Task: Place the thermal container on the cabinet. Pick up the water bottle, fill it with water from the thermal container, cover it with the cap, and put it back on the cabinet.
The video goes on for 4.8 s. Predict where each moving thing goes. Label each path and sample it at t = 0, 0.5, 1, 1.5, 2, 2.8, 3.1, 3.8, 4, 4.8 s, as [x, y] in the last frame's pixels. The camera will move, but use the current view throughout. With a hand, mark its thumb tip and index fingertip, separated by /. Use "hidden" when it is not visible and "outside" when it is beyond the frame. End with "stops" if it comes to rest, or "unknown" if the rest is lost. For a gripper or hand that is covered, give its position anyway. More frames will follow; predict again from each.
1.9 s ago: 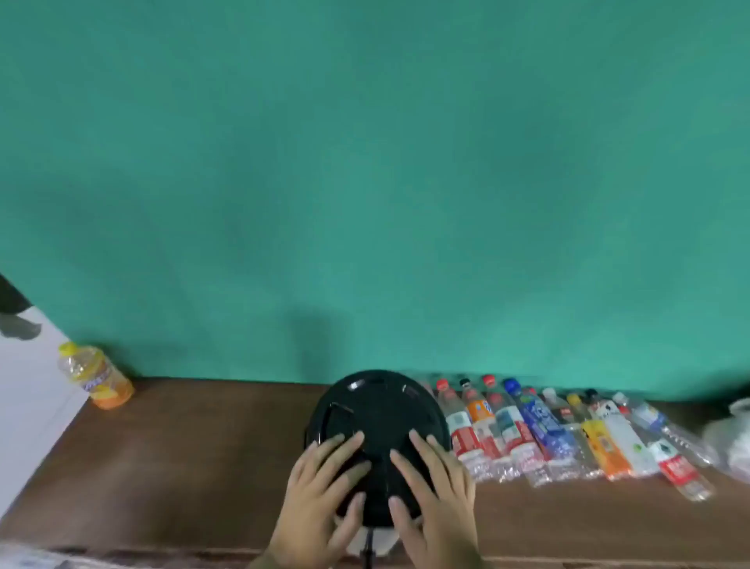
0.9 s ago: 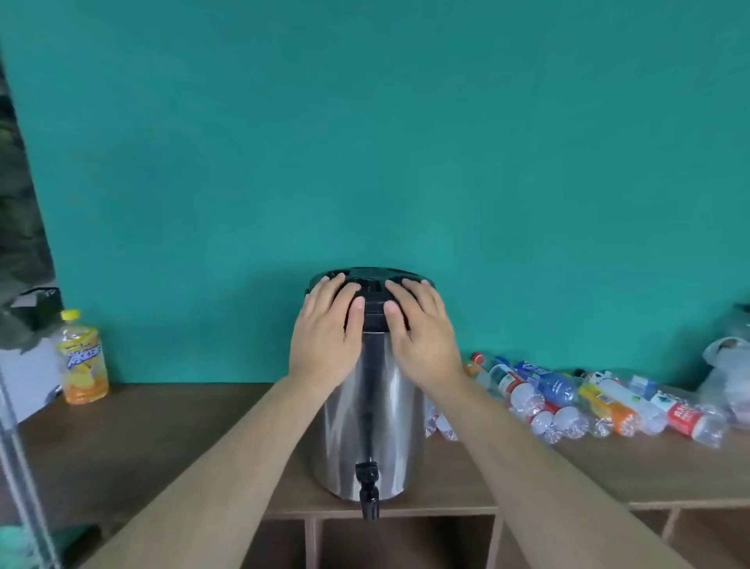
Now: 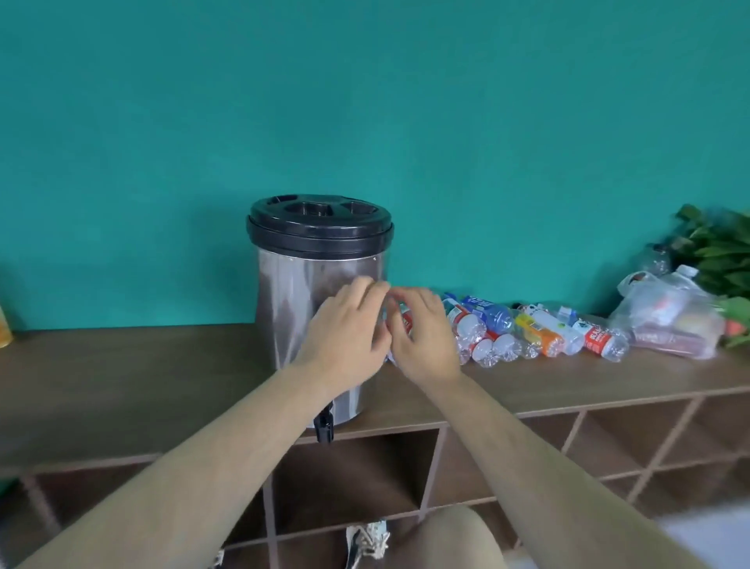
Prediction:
clear water bottle with blue label: [386, 331] [386, 331] [386, 331] [435, 320] [412, 441] outside outside [318, 512] [316, 516] [325, 496]
white bottle cap: hidden [406, 343] [438, 347] [474, 353] [519, 483] [419, 511] [379, 522] [394, 414] [385, 409] hidden
left hand: [388, 318]/[388, 282] [402, 389]/[396, 362] [403, 371]/[403, 339] [409, 370]/[417, 332] [421, 471]/[431, 408] outside outside/[317, 568] [341, 528]/[324, 491] [339, 537]/[319, 499] [348, 507]/[326, 474]
right hand: [393, 304]/[386, 299] [421, 381]/[423, 376] [404, 352]/[412, 339] [459, 351]/[471, 348] [500, 470]/[506, 455] [383, 511]/[401, 554] [379, 497]/[362, 481] [388, 409]/[395, 409] [384, 407]/[393, 402] [311, 404]/[307, 392]

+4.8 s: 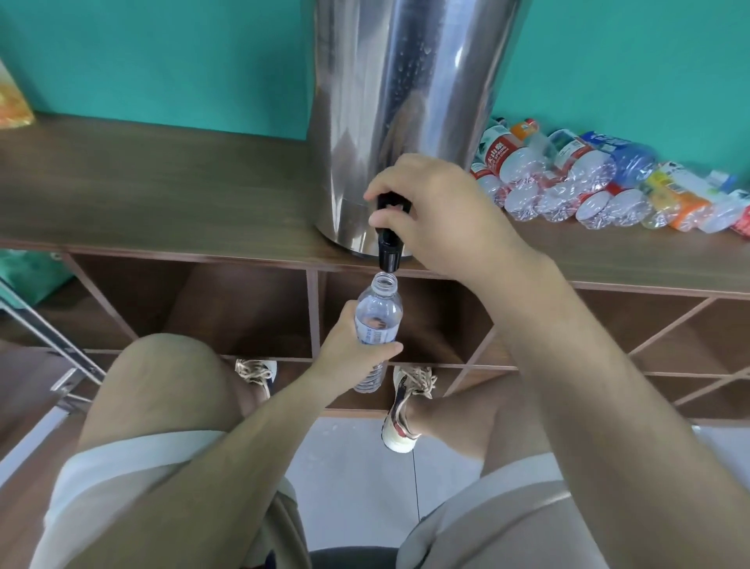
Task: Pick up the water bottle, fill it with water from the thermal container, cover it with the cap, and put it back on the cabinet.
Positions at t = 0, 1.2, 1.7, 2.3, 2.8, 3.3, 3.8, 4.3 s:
black tap lever: [393, 205] [396, 252] [396, 250] [397, 251] [397, 248] [398, 251] [398, 248] [405, 248]
right hand: [377, 215]/[372, 199] [411, 273]/[401, 249] [433, 274]/[405, 248] [439, 279]/[408, 248] [445, 282]/[411, 245] [436, 278]/[416, 244] [394, 263]/[404, 249] [433, 277]/[417, 249]

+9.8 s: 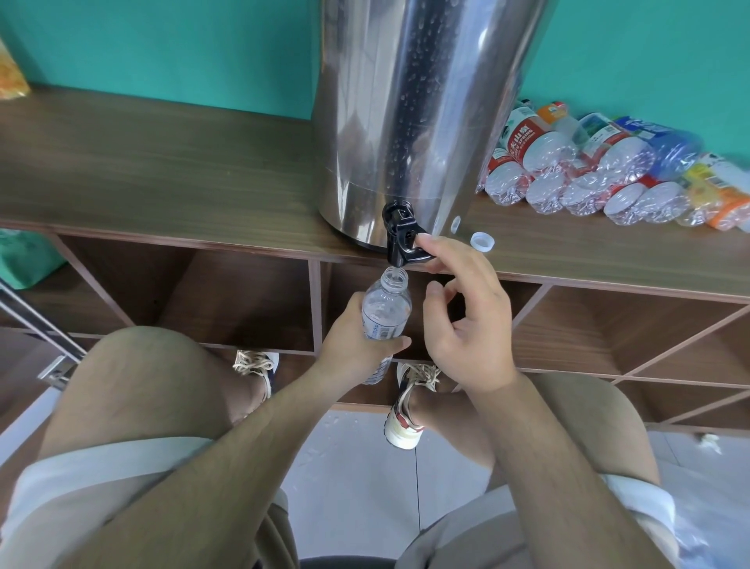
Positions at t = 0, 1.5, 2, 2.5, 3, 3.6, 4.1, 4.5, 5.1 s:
clear water bottle with blue label: [384, 324] [383, 325] [383, 324] [385, 320] [385, 317] [387, 316] [402, 341] [414, 355] [426, 362]
white bottle cap: [482, 242] hidden hidden hidden hidden [483, 243] [469, 290] [444, 311] [306, 173]
black tap lever: [411, 241] [411, 241] [411, 239] [412, 229] [405, 196] stops
left hand: [411, 338]/[383, 300] [408, 340]/[381, 301] [409, 338]/[382, 299] [407, 339]/[380, 300] [408, 337]/[383, 296] [411, 335]/[386, 295] [424, 362]/[401, 317] [436, 384]/[421, 327] [449, 385]/[436, 333]
right hand: [441, 289]/[424, 240] [431, 259]/[422, 239] [439, 250]/[418, 239] [467, 251]/[422, 228] [438, 189]/[429, 164] [476, 241]/[483, 223] [454, 291]/[462, 281] [447, 324]/[439, 301] [456, 279]/[509, 324]

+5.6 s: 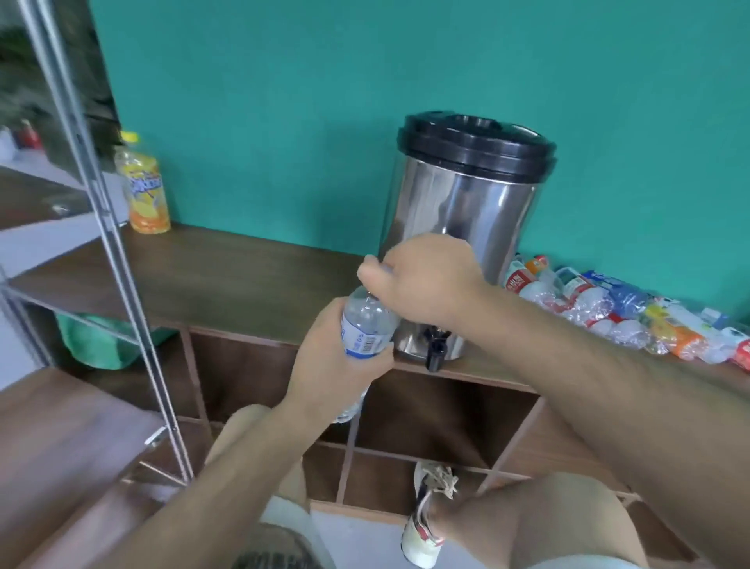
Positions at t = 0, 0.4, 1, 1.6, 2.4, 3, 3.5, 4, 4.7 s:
clear water bottle with blue label: [364, 340] [271, 243] [277, 216] stops
white bottle cap: [314, 236] [269, 187] [278, 172] stops
clear water bottle with red label: [530, 287] [530, 287] [530, 287] [530, 287] [530, 287] [526, 272] [573, 305] [490, 356] [401, 401]
red bottle cap: hidden hidden hidden hidden [529, 249] [523, 251] [566, 246] [600, 336] [550, 340]
left hand: [391, 353]/[370, 316] [297, 242]/[274, 222] [293, 226]/[279, 207] [289, 238]/[290, 235] [548, 312]/[552, 283] [523, 300]/[537, 269] [618, 283]/[574, 286] [488, 405]/[507, 322] [421, 445]/[418, 406]
right hand: [366, 252]/[412, 287] [267, 292]/[294, 259] [268, 248]/[281, 243] [299, 233]/[292, 234] [556, 318]/[562, 303] [538, 300]/[556, 272] [596, 352]/[634, 333] [595, 277]/[593, 339] [523, 344]/[530, 393]

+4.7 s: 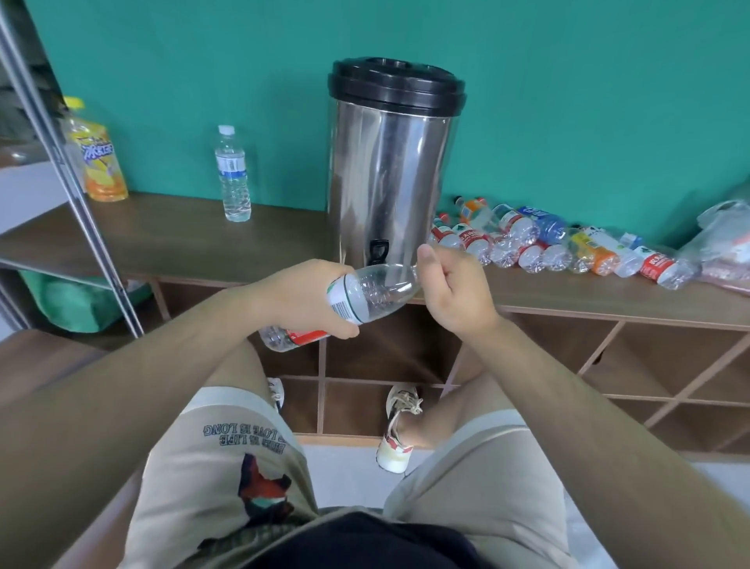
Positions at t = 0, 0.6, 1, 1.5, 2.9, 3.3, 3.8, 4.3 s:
clear water bottle with red label: [342, 305] [358, 322] [366, 342] stops
red bottle cap: [464, 250] [447, 259] [426, 280] hidden hidden hidden [420, 272] [420, 272]
black tap lever: [379, 249] [379, 249] [379, 249] [379, 249] [378, 268] [384, 269] stops
left hand: [356, 332]/[353, 304] [376, 345]/[371, 317] [385, 366]/[370, 336] [389, 360]/[370, 333] stops
right hand: [425, 241]/[435, 280] [440, 262]/[444, 257] [423, 281]/[430, 279] [386, 239]/[379, 228] [376, 283]/[380, 273] [393, 282]/[391, 272] [409, 298]/[391, 270] [414, 300]/[392, 269]

